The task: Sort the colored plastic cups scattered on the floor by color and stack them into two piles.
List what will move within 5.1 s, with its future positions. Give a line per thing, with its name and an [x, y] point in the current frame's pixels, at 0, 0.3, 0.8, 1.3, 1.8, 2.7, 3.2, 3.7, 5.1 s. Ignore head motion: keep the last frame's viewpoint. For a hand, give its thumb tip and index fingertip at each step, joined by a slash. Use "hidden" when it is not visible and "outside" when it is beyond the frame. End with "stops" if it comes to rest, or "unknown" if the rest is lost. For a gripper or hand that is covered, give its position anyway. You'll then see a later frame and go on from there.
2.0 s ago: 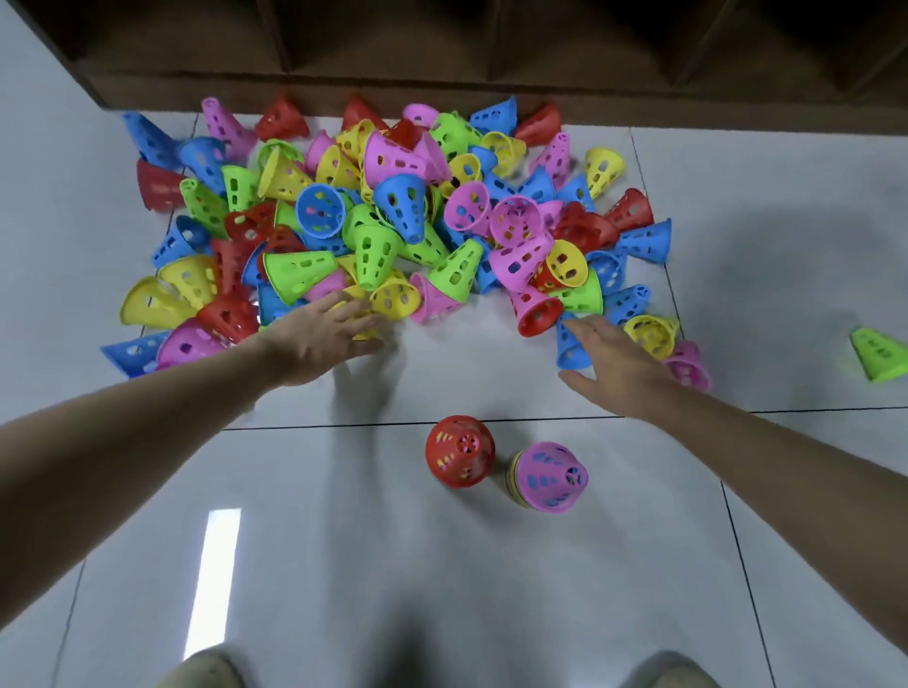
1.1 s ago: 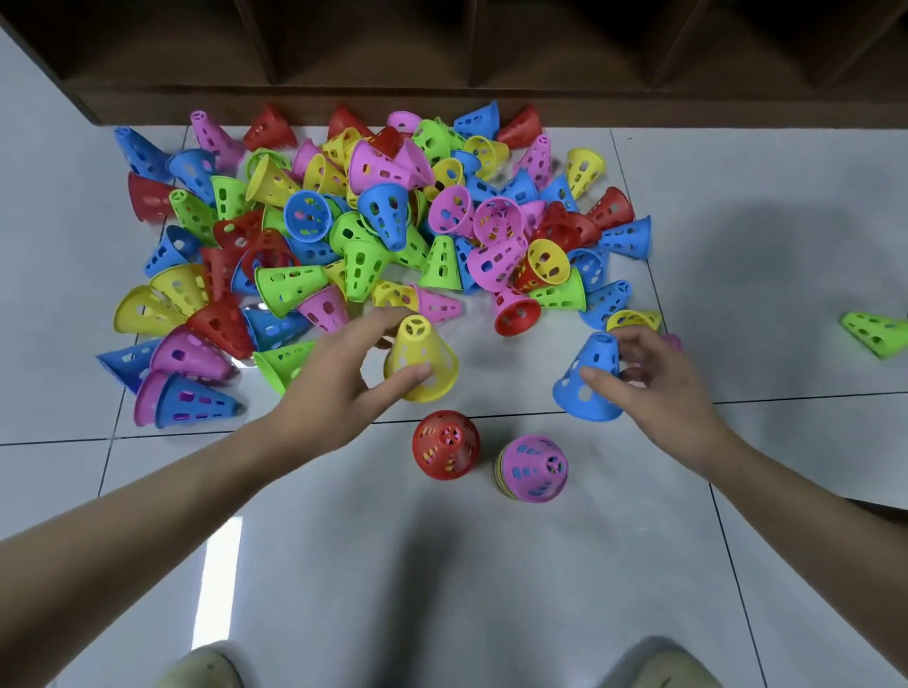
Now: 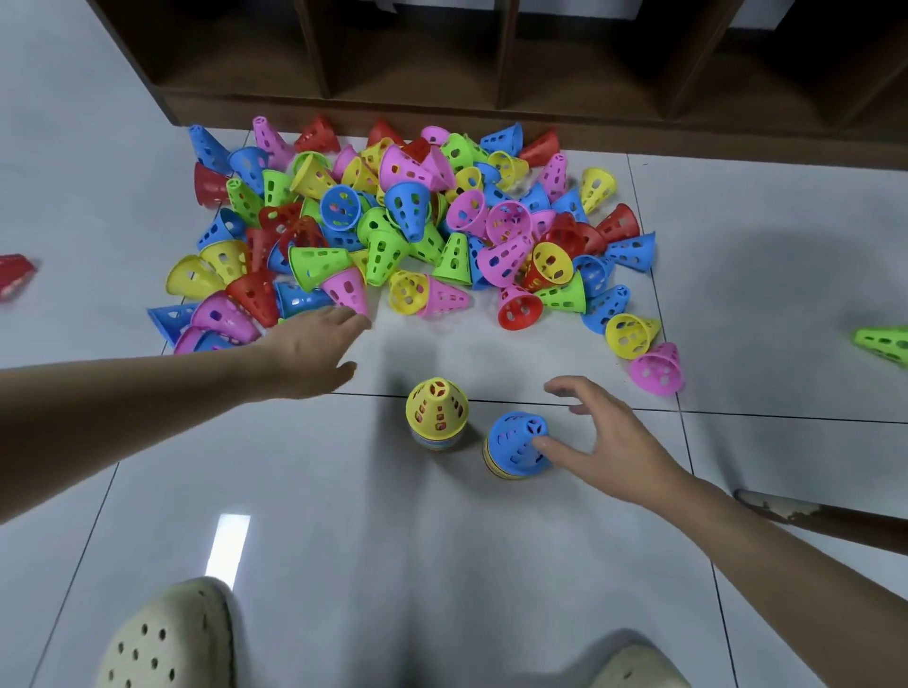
green perforated cup: [319, 333] [322, 336] [369, 329] [442, 391] [450, 401] [483, 372] [480, 375] stops
pink perforated cup: [658, 370] [658, 370] [646, 365] [655, 369] [654, 375] [558, 415] [522, 436] [523, 433] [545, 400]
yellow perforated cup: [630, 335] [630, 335] [630, 335] [630, 335] [630, 335] [630, 335] [630, 335] [630, 335] [614, 356]
left hand: [355, 362]/[365, 318] [328, 355]/[309, 322] [382, 344]/[373, 316] [452, 414]/[446, 368] [461, 424]/[459, 368] [495, 400]/[491, 355] [493, 401]/[490, 355] [439, 399]/[452, 349] [476, 307]/[465, 301]
right hand: [536, 442]/[544, 391] [560, 392]/[549, 373] [614, 352]/[619, 348] [644, 367]/[656, 357] [654, 365]/[680, 366] [549, 419]/[562, 393] [510, 448]/[520, 410] [508, 456]/[520, 409] [613, 336]/[617, 342]

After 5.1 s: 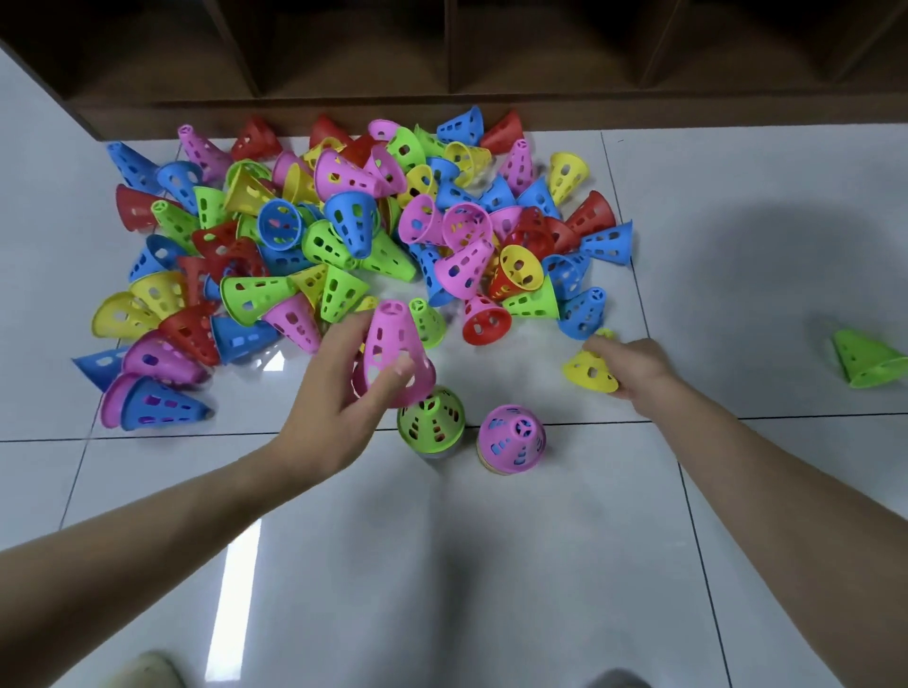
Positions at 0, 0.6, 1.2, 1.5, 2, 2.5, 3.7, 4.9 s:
pink perforated cup: [393, 352] [431, 416] [431, 416] [431, 416] [431, 416] hidden hidden hidden
yellow perforated cup: [592, 369] [534, 416] [510, 437] [512, 437] [512, 437] [512, 437] hidden hidden
yellow perforated cup: [366, 305] [366, 305] [366, 305] [375, 327] [391, 296] [425, 402] [434, 415] [432, 414]
blue perforated cup: [582, 312] [582, 312] [582, 312] [582, 312] [582, 312] [582, 311] [517, 425] [512, 434]
green perforated cup: [427, 322] [427, 322] [427, 322] [427, 322] [427, 322] [427, 322] [427, 322] [424, 298]
left hand: [410, 354]/[403, 340] [440, 432]/[434, 386] [370, 303]/[335, 305] [394, 300]/[357, 322] [400, 309]/[385, 308] [430, 433]/[419, 381] [439, 442]/[433, 382] [424, 315]/[408, 283]
right hand: [589, 346]/[594, 352] [526, 426]/[554, 384] [507, 459]/[522, 414] [537, 451]/[537, 410] [574, 393]/[577, 386] [573, 328]/[609, 304] [537, 420]/[537, 392] [515, 445]/[521, 418]

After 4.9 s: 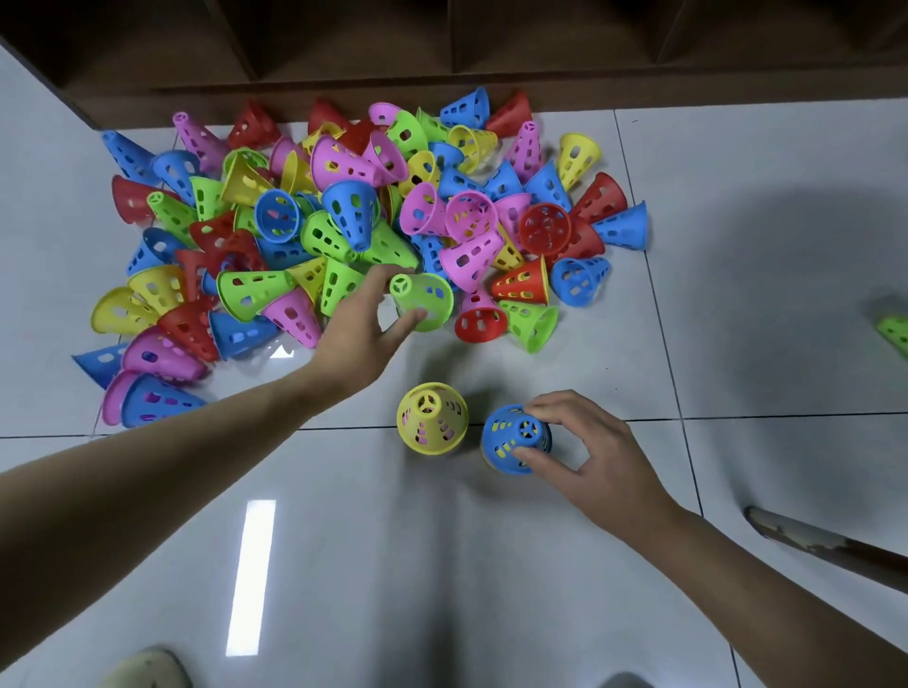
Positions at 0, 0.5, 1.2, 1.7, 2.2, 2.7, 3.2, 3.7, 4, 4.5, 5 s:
green perforated cup: [421, 298] [423, 410] [434, 417] [433, 418] [432, 420] [432, 420] [432, 420] hidden hidden hidden hidden
green perforated cup: [531, 325] [531, 325] [542, 337] [509, 458] [489, 445] [495, 440] [502, 441] [505, 446] [507, 445] stops
pink perforated cup: [294, 315] [294, 315] [294, 315] [294, 315] [294, 315] [295, 326] [298, 338] [409, 433] [422, 429] stops
blue perforated cup: [241, 333] [241, 333] [241, 333] [241, 333] [241, 333] [241, 333] [241, 333] [241, 333] [241, 333] [265, 440] [302, 433]
left hand: [424, 311]/[408, 278] [419, 420]/[417, 377] [438, 435]/[436, 390] [438, 436]/[436, 389] [335, 390]/[352, 356] [280, 339]/[300, 299] [322, 353]/[302, 330] [419, 449]/[420, 385] [428, 445]/[430, 392] [270, 424]/[234, 432] [307, 430]/[304, 407]
right hand: [518, 450]/[525, 421] [547, 434]/[535, 370] [530, 353]/[556, 340] [492, 464]/[509, 399] [492, 471]/[505, 407] [492, 472]/[504, 412] [492, 472]/[506, 413] [490, 471]/[506, 418] [489, 474]/[508, 414] [516, 416]/[522, 371] [529, 300]/[541, 287]

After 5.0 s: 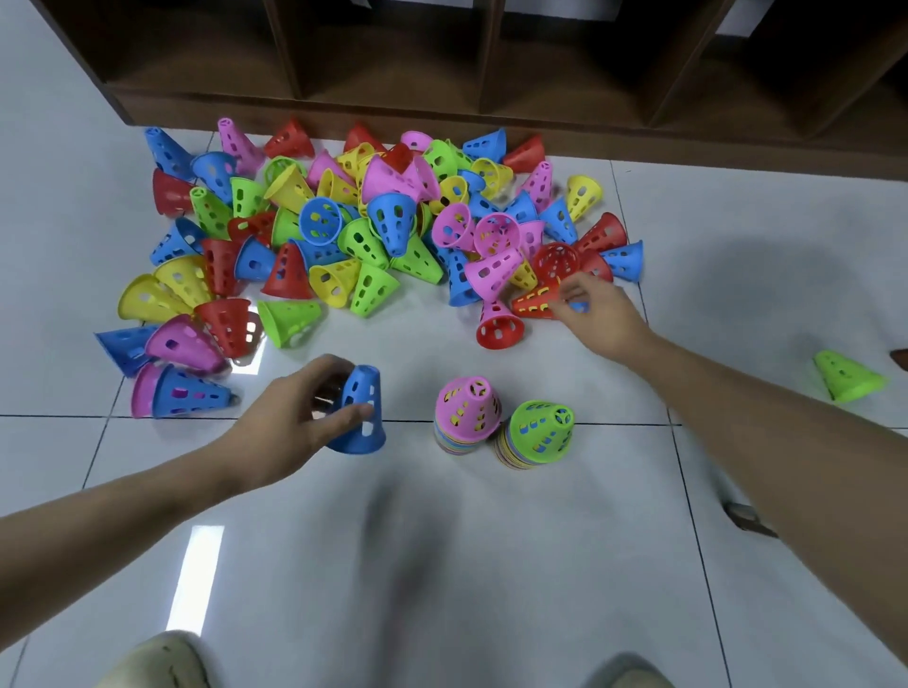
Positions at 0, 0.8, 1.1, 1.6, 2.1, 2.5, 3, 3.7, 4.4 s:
blue perforated cup: [357, 410] [475, 398] [470, 412] stops
pink perforated cup: [492, 274] [490, 272] [488, 273] [568, 308] [551, 424] [539, 430] stops
left hand: [368, 405]/[362, 386] [468, 416]/[468, 376] [467, 432]/[476, 391] [474, 423]/[477, 390] [455, 419]/[465, 373] [265, 352]/[288, 294] [102, 333]/[120, 280] [155, 359]/[164, 340] [155, 422]/[173, 360]
right hand: [552, 309]/[561, 300] [488, 277]/[503, 295] [482, 269]/[492, 281] [569, 327]/[593, 287] [553, 449]/[557, 400] [534, 405]/[533, 321] [299, 293]/[323, 222] [202, 394]/[211, 357] [176, 405]/[201, 385]

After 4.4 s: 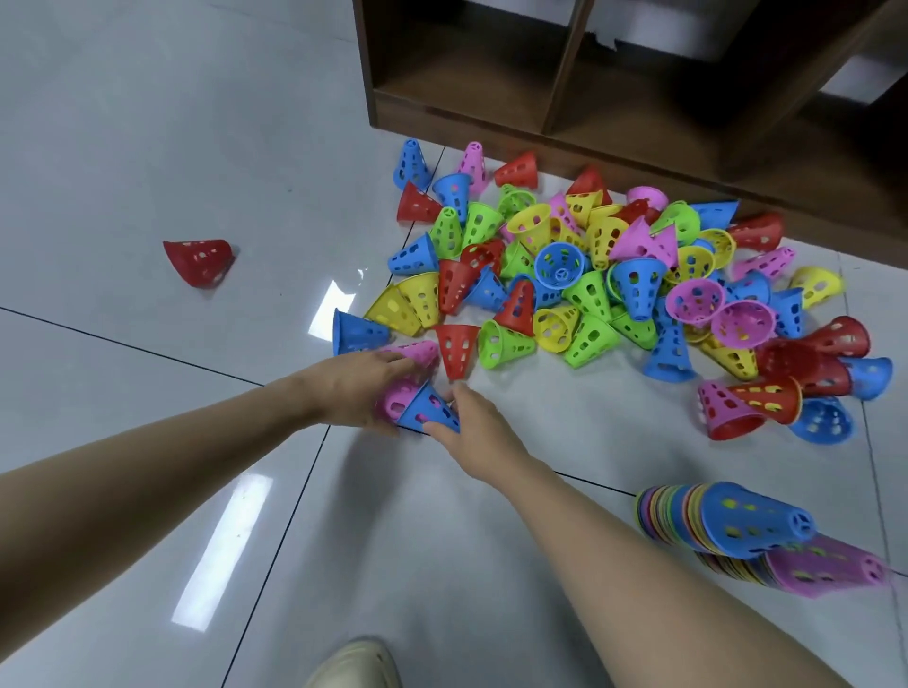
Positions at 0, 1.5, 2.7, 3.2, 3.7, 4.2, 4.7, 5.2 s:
blue perforated cup: [428, 410] [878, 568] [835, 569] stops
pink perforated cup: [399, 401] [802, 539] [765, 522] [765, 522] [765, 522] [765, 522] [765, 522] hidden
pink perforated cup: [416, 356] hidden [414, 360] [409, 362] [457, 326] [722, 259] [854, 518] [780, 544]
green perforated cup: [504, 345] [504, 345] [504, 345] [490, 346] [547, 389] [828, 404] outside [860, 549]
left hand: [402, 435]/[419, 376] [790, 549]/[807, 504] [409, 373]/[416, 359] [413, 372]/[416, 349] [442, 334]/[464, 317] [726, 296]/[726, 229] [849, 535]/[863, 488] [791, 523]/[802, 480]
right hand: [424, 424]/[443, 408] [900, 584]/[904, 550] [581, 368]/[577, 369] [495, 363]/[495, 320] [534, 404]/[552, 392] [828, 437]/[860, 397] outside [904, 593]/[902, 551]

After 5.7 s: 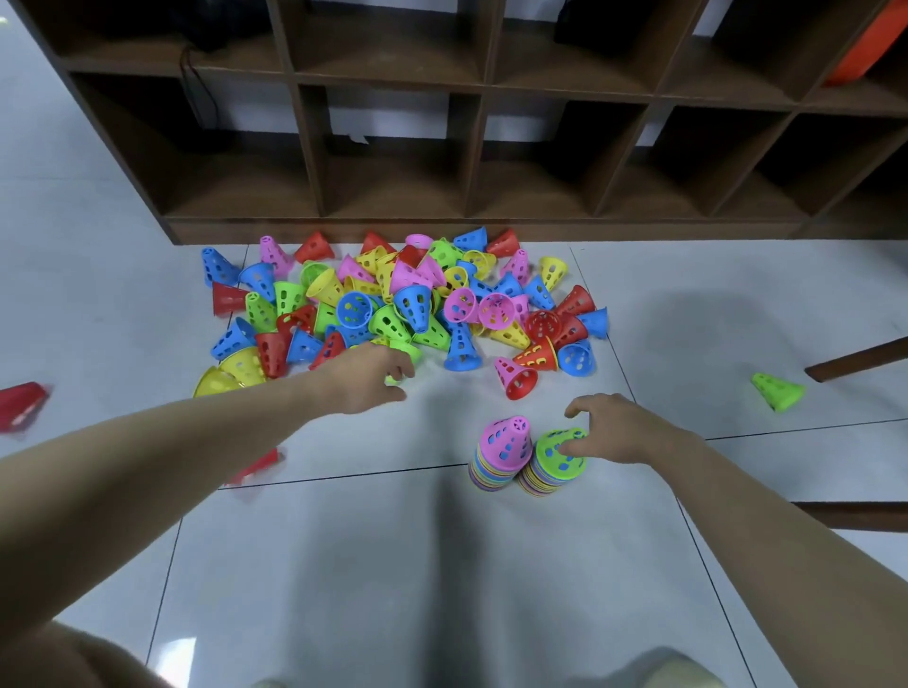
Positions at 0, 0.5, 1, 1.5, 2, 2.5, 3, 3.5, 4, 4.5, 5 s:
red perforated cup: [258, 465] [258, 465] [279, 454] [487, 404] [508, 438] [508, 443] [508, 443] [508, 443] hidden hidden hidden
pink perforated cup: [509, 373] [509, 373] [509, 373] [509, 373] [505, 375] [543, 397] [594, 338] [584, 443] [569, 448] stops
red perforated cup: [522, 384] [522, 384] [522, 384] [522, 384] [510, 390] [563, 399] [668, 418] [668, 418] [668, 418] [661, 438] [678, 321]
blue perforated cup: [463, 350] [463, 350] [463, 350] [463, 350] [463, 350] [463, 350] [473, 358] [487, 348] [516, 428] [511, 440] [508, 442]
left hand: [401, 396]/[405, 377] [242, 454]/[233, 428] [306, 459]/[274, 457] [499, 422]/[490, 383] [512, 452]/[512, 417] [507, 426]/[510, 405] [489, 342]/[448, 337] [503, 353]/[476, 333] [525, 443]/[519, 398] [519, 453]/[511, 415] [480, 424]/[478, 415]
right hand: [560, 449]/[567, 417] [443, 399]/[452, 386] [451, 366]/[458, 365] [516, 376]/[517, 354] [502, 388]/[519, 372] [539, 418]/[550, 393] [582, 357]/[585, 333] [581, 467]/[581, 426] [633, 486]/[627, 437] [677, 478]/[650, 477] [591, 414]/[598, 380]

